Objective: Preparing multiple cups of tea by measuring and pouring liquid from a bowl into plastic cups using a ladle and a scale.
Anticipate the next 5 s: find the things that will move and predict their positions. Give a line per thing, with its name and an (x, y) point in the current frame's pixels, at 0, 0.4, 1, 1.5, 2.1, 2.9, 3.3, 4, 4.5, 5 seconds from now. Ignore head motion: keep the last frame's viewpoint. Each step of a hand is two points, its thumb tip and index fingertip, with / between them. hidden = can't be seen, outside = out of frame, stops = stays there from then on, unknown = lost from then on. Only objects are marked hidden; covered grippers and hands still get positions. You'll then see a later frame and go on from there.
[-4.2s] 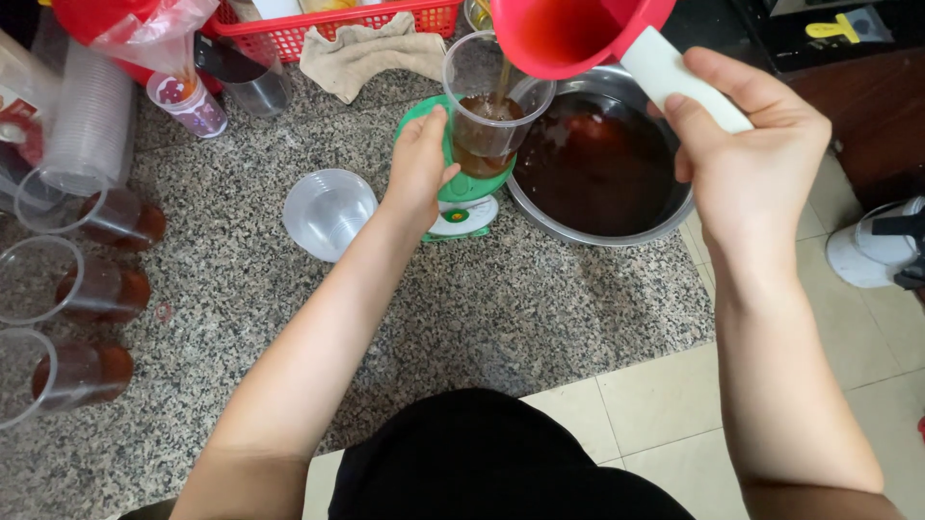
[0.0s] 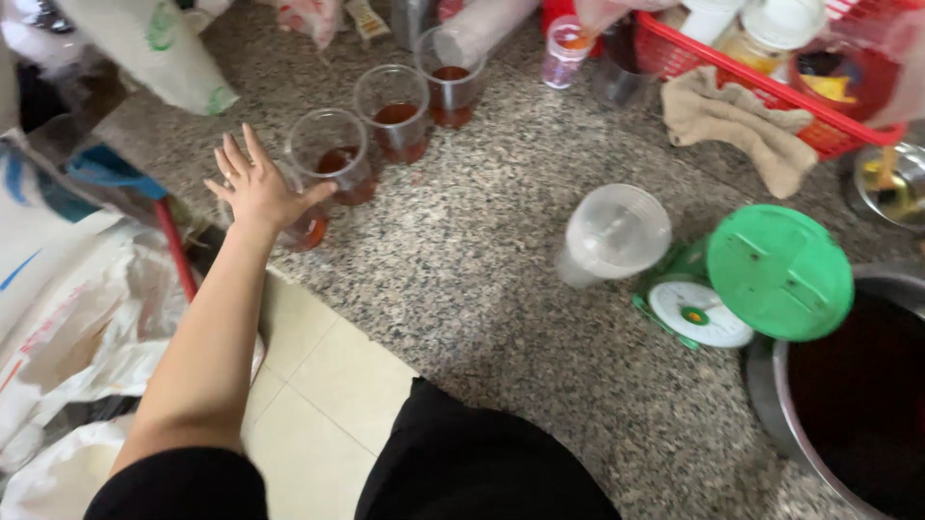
red ladle with white handle: hidden outside outside outside (908, 417) outside outside outside outside outside
clear plastic cup: (286, 214) (286, 236) stops
clear plastic cup: (617, 231) (601, 236) (595, 243) (618, 214) (851, 221) (845, 277) (852, 273) (843, 273) stops
left hand: (340, 186)/(247, 125) (577, 209)/(580, 190) (585, 201)/(577, 197) (605, 175)/(596, 186) (851, 179)/(812, 189) (859, 240)/(825, 259) (863, 240)/(824, 260) (843, 243)/(804, 262) (850, 242)/(818, 260) (852, 241)/(819, 257)

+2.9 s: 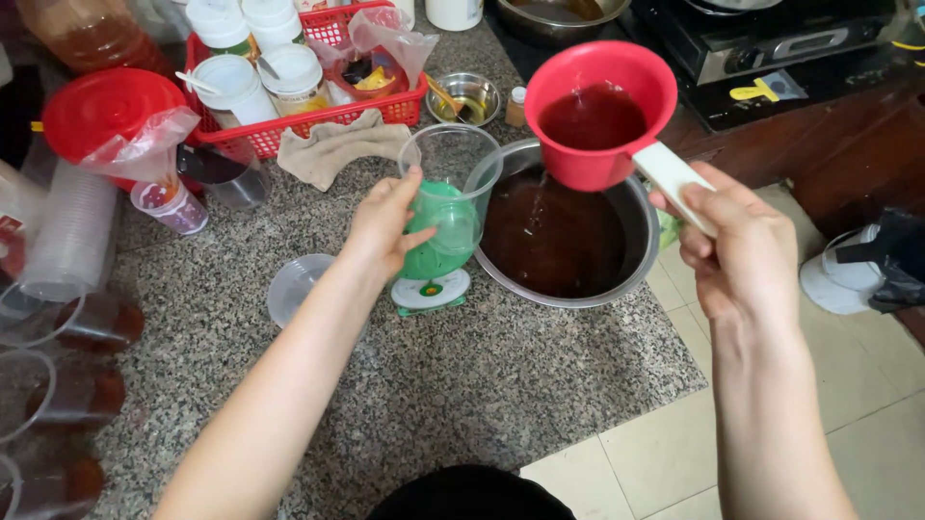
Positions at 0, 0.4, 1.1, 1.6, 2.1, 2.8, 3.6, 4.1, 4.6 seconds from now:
red ladle with white handle: (600, 116) (549, 83) (534, 90) (533, 98) (533, 112) (518, 130) (513, 130) (521, 131) (575, 153)
left hand: (414, 169)/(416, 192) (414, 168)/(417, 193) (411, 177)/(411, 203) (408, 175)/(417, 194) (406, 175)/(415, 192) (401, 175)/(411, 192) (401, 177)/(410, 193) (399, 176)/(410, 194) (404, 187)/(409, 197)
right hand: (699, 194)/(691, 164) (664, 168)/(662, 132) (639, 168)/(638, 128) (640, 169)/(639, 129) (636, 166)/(638, 130) (629, 165)/(630, 133) (618, 164)/(621, 132) (638, 160)/(639, 129) (657, 219)/(659, 191)

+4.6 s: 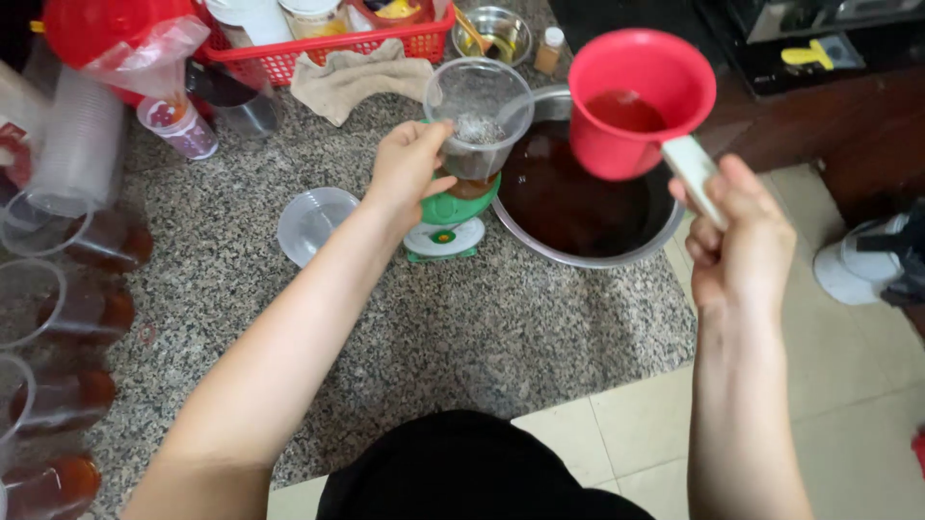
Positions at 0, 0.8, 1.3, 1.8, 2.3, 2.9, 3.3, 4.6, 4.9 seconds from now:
red ladle with white handle: (639, 104) (635, 130) (648, 140) (661, 152) (633, 145) (649, 140) (651, 99) (605, 31) (597, 37)
clear plastic cup: (477, 123) (183, 182) (189, 219) (189, 208) (178, 211) stops
clear plastic cup: (317, 225) (317, 225) (317, 225) (317, 225) (329, 236) (365, 258) (412, 144) (501, 138) (501, 136)
left hand: (444, 123)/(446, 136) (158, 194)/(167, 202) (171, 227)/(177, 240) (173, 226)/(181, 235) (319, 223)/(310, 218) (326, 251)/(332, 248) (355, 123)/(342, 157) (457, 124)/(454, 153) (459, 123)/(465, 149)
right hand: (720, 186)/(725, 157) (700, 230)/(690, 209) unknown

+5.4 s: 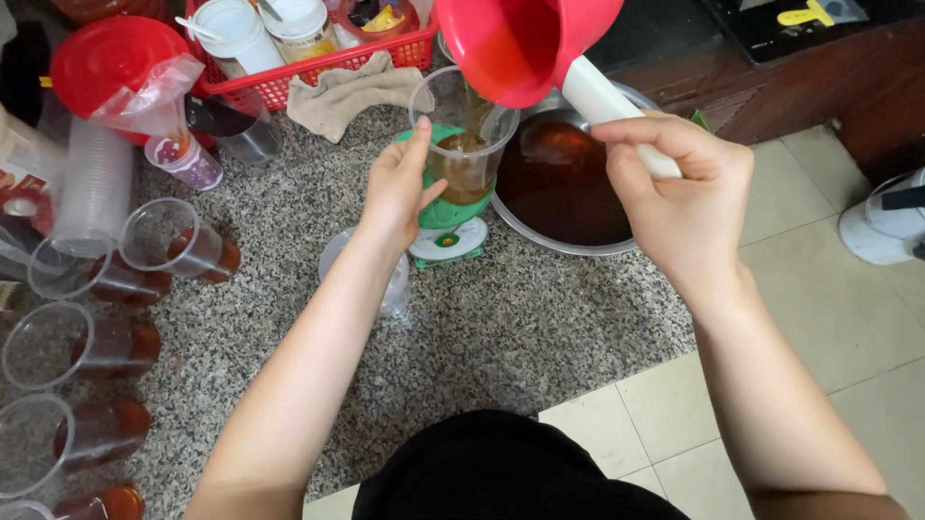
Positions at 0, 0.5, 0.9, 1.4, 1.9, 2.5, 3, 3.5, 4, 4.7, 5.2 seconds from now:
red ladle with white handle: (526, 40) (512, 47) (483, 44) (591, 121) (568, 160) (600, 14) (533, 29) (526, 47) (520, 49) (628, 75) (615, 128)
left hand: (420, 124)/(436, 143) (415, 121)/(429, 148) (416, 123)/(432, 148) (407, 131)/(414, 157) (403, 132)/(408, 158) (404, 144)/(421, 160) (405, 145)/(419, 159) (405, 143)/(418, 154) (402, 145)/(418, 157) (425, 125)/(405, 113) (430, 137)/(414, 92)
right hand: (621, 150)/(605, 128) (608, 170)/(596, 150) (596, 187)/(579, 168) (633, 178)/(615, 169) (615, 198)/(608, 179) (725, 98)/(723, 76) (638, 114)/(626, 99) (629, 116)/(620, 100) (629, 113)/(618, 99) (725, 154)/(727, 133) (697, 191)/(699, 175)

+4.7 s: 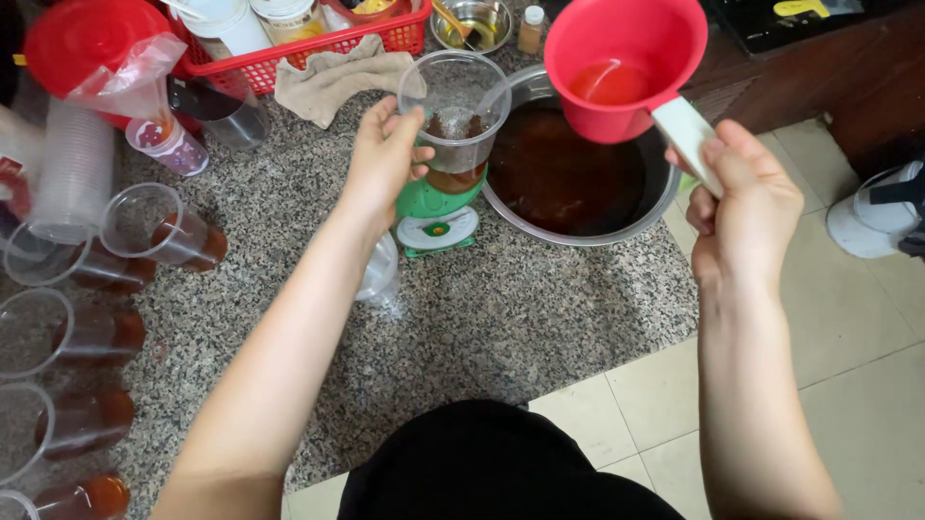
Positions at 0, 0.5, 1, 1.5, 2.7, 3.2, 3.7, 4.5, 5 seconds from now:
red ladle with white handle: (624, 65) (610, 119) (600, 116) (589, 115) (593, 134) (591, 136) (597, 123) (597, 113) (599, 123)
clear plastic cup: (454, 118) (459, 119) (282, 126) (223, 197) (525, 54) (527, 55) (438, 53) (171, 299) (146, 302)
left hand: (415, 113)/(395, 100) (421, 125)/(404, 78) (231, 153)/(203, 109) (166, 198)/(160, 149) (492, 41)/outside (497, 43)/(517, 3) (382, 19)/(385, 5) (153, 317)/(126, 322) (145, 319)/(118, 334)
right hand: (720, 149)/(723, 127) (691, 186)/(693, 169) (684, 178)/(690, 158) (676, 184)/(677, 166) (667, 221)/(661, 207) (667, 223)/(659, 210) (678, 216)/(673, 197) (693, 183)/(679, 160) (686, 188)/(678, 174)

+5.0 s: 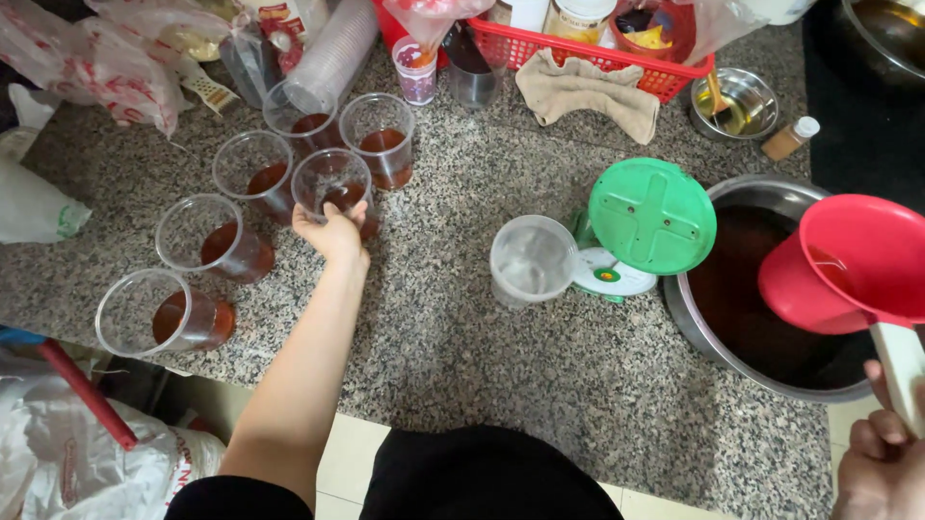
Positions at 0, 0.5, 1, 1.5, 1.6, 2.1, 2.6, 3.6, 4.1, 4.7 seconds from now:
red ladle with white handle: (847, 267) (858, 266) (866, 263) (861, 256) (861, 255) (864, 256) outside outside outside (793, 284)
clear plastic cup: (532, 260) (532, 260) (516, 260) (517, 276) (514, 275) (543, 270) (691, 178) (711, 190) stops
stack of clear plastic cups: (529, 267) (529, 267) (529, 267) (529, 267) (529, 267) (529, 267) (529, 267) (529, 267) (529, 267) (513, 280)
left hand: (328, 207)/(302, 206) (476, 223)/(481, 219) (489, 232)/(491, 227) (485, 238)/(485, 238) (485, 240)/(486, 239) (512, 245)/(506, 248) (662, 143)/(648, 159) (698, 166)/(674, 188) (655, 179)/(643, 187) (504, 248)/(501, 240)
right hand: outside/(913, 364) outside outside outside outside outside outside outside/(923, 323) outside (772, 362)/(758, 350)

